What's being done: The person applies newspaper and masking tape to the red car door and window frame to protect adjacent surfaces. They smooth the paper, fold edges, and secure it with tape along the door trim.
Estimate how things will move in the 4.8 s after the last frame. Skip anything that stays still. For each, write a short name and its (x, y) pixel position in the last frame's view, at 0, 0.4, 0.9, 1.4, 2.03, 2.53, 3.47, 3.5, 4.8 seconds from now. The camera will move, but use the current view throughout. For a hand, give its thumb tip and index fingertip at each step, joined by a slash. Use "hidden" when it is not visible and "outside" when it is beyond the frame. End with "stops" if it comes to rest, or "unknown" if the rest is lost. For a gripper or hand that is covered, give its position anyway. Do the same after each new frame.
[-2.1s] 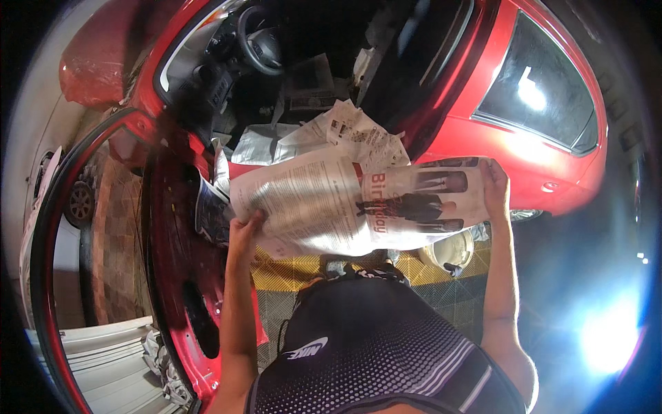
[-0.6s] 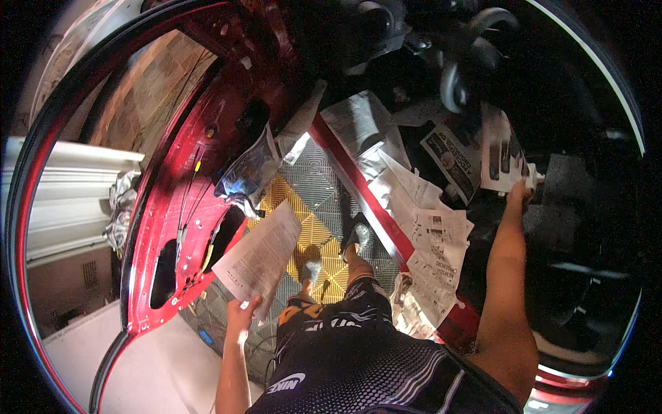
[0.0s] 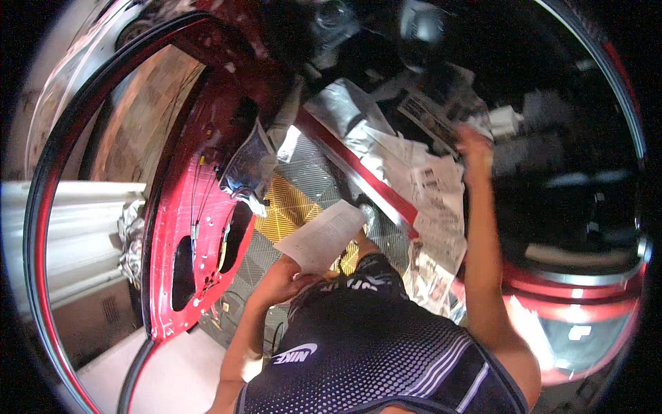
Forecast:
newspaper sheet with dense text: (321, 238) (324, 269) (416, 340) (518, 364) (557, 331) (557, 343) (556, 326) stops
masking tape roll with yellow core: hidden hidden (449, 311) (547, 306) (563, 312) (578, 327) (552, 307) (552, 306) (530, 301)
left hand: (314, 281)/(312, 267) (281, 285)/(282, 276) (409, 357)/(442, 345) (528, 336)/(528, 326) (553, 327)/(558, 323) (560, 341)/(564, 342) (579, 299)/(565, 299) (580, 298)/(566, 297) (529, 310)/(544, 290)
right hand: (462, 134)/(460, 130) (380, 296)/(373, 277) (405, 358)/(412, 346) (559, 358)/(567, 347) (600, 306)/(604, 307) (587, 327)/(592, 321) (609, 299)/(614, 298) (609, 297)/(614, 296) (583, 298)/(605, 301)

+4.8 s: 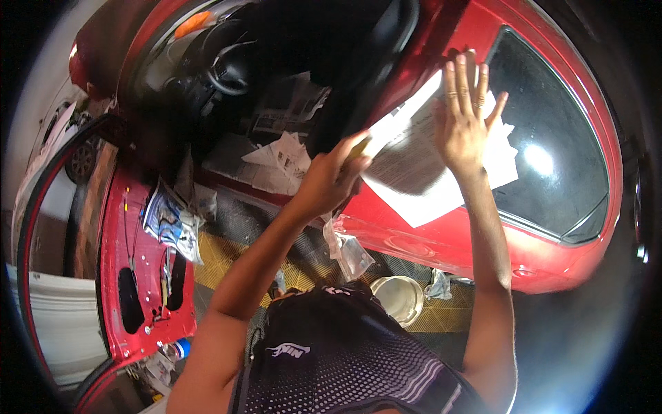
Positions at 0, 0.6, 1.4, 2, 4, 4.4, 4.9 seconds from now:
newspaper sheet with dense text: (429, 155) (419, 146) (425, 146) (425, 144) (422, 205) (350, 254) (236, 283)
masking tape roll with yellow core: (357, 153) (330, 157) (345, 151) (314, 161) outside hidden hidden
left hand: (365, 160)/(368, 134) (344, 148)/(342, 145) (354, 140)/(351, 144) (328, 154)/(328, 152) outside (301, 165)/(285, 135) (203, 283)/(182, 263)
right hand: (435, 100)/(447, 64) (406, 116)/(450, 61) (409, 118)/(453, 62) (350, 165)/(338, 154) (392, 309)/(368, 297) (322, 296)/(312, 288) (215, 328)/(208, 315)

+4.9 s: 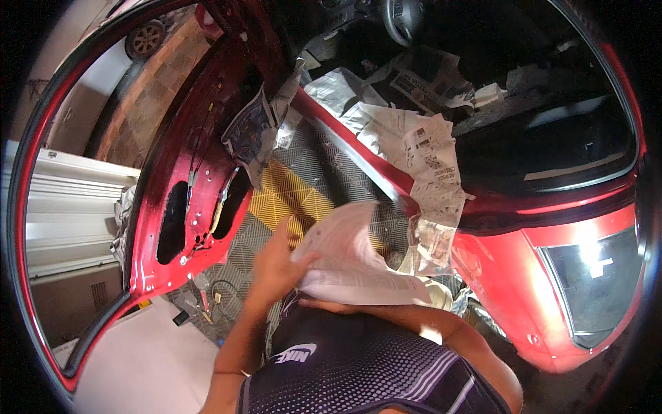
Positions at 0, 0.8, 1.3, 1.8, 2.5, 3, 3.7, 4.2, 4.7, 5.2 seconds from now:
newspaper sheet with dense text: (352, 264) (226, 158) (248, 164) (302, 97) (336, 63) (357, 99) (334, 89) (326, 82) stops
left hand: (311, 253)/(289, 218) (198, 169)/(195, 148) (214, 174)/(215, 158) (240, 121)/(237, 121) (303, 100)/(288, 84) (326, 100)/(326, 101) (318, 99)/(315, 94) (312, 89)/(306, 84) (308, 89)/(296, 83) (312, 91)/(307, 86)
right hand: (299, 303)/(290, 282) (238, 252)/(245, 231) (313, 151)/(303, 138) (352, 58)/(351, 49) (340, 47)/(336, 44) (325, 73)/(320, 67) (325, 74)/(319, 68) (311, 83)/(303, 79) stops

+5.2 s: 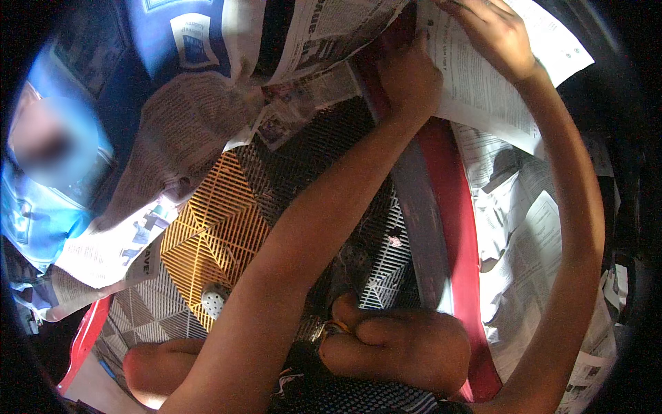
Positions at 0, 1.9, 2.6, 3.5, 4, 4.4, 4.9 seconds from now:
newspaper sheet with dense text: (494, 81) hidden (505, 89) (487, 64) (495, 81) (480, 76) (487, 72)
left hand: (425, 63)/(420, 43) (451, 90)/(448, 70) (438, 80)/(444, 53) (424, 84)/(428, 59) (438, 93)/(444, 65) (433, 80)/(429, 52) (440, 67)/(436, 44)
right hand: (457, 38)/(440, 15) (479, 33)/(460, 11) (482, 30)/(466, 9) unknown

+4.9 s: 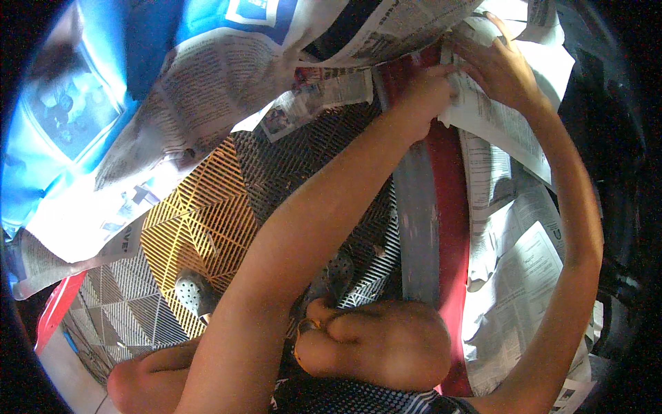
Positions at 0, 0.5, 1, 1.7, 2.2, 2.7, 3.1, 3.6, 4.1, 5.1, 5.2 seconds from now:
newspaper sheet with dense text: (502, 103) (507, 102) (503, 103) (508, 107) (509, 107) (509, 106) (505, 103) (512, 98) (510, 91) (514, 85) (518, 88)
left hand: (459, 90)/(458, 67) (461, 98)/(448, 72) (445, 106)/(437, 80) (445, 106)/(436, 82) (446, 106)/(440, 85) (445, 105)/(438, 83) (446, 105)/(443, 90) (451, 118)/(453, 99) (457, 131)/(457, 108) (463, 145)/(465, 137) (459, 143)/(460, 136)
right hand: (465, 66)/(447, 39) (460, 59)/(442, 35) (456, 57)/(439, 36) (457, 60)/(441, 40) (457, 65)/(443, 47) (458, 67)/(445, 50) (455, 67)/(444, 51) (454, 68)/(445, 55) (453, 71)/(443, 59) (461, 89)/(448, 64) (460, 90)/(447, 64)

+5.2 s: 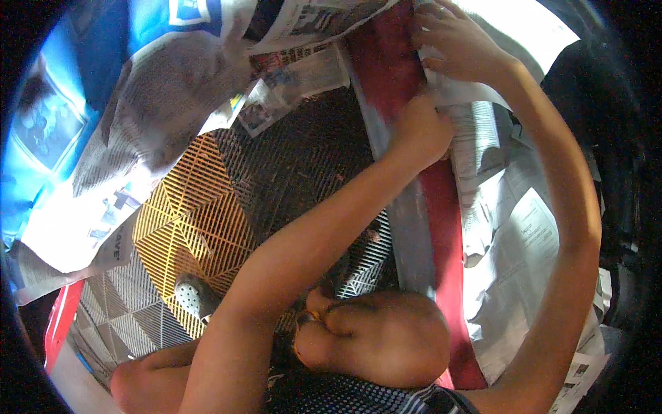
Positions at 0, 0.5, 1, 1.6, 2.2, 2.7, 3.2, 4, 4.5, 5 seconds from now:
newspaper sheet with dense text: (496, 52) (496, 42) (497, 38) (502, 41) (496, 29) (486, 37) (493, 36) (495, 62) (484, 67) (489, 73)
left hand: (441, 113)/(441, 106) (436, 111)/(433, 100) (401, 130)/(410, 117) (393, 130)/(404, 110) (358, 142)/(371, 120) (324, 155)/(335, 138) (326, 148)/(335, 130) (320, 144)/(330, 131) stops
right hand: (437, 60)/(420, 36) (431, 70)/(413, 38) (422, 56)/(414, 25) (428, 37)/(428, 22) (443, 50)/(437, 27) (434, 92)/(431, 75) (421, 60)/(418, 55) (511, 26)/(496, 5) (435, 87)/(440, 36) (444, 96)/(445, 48)

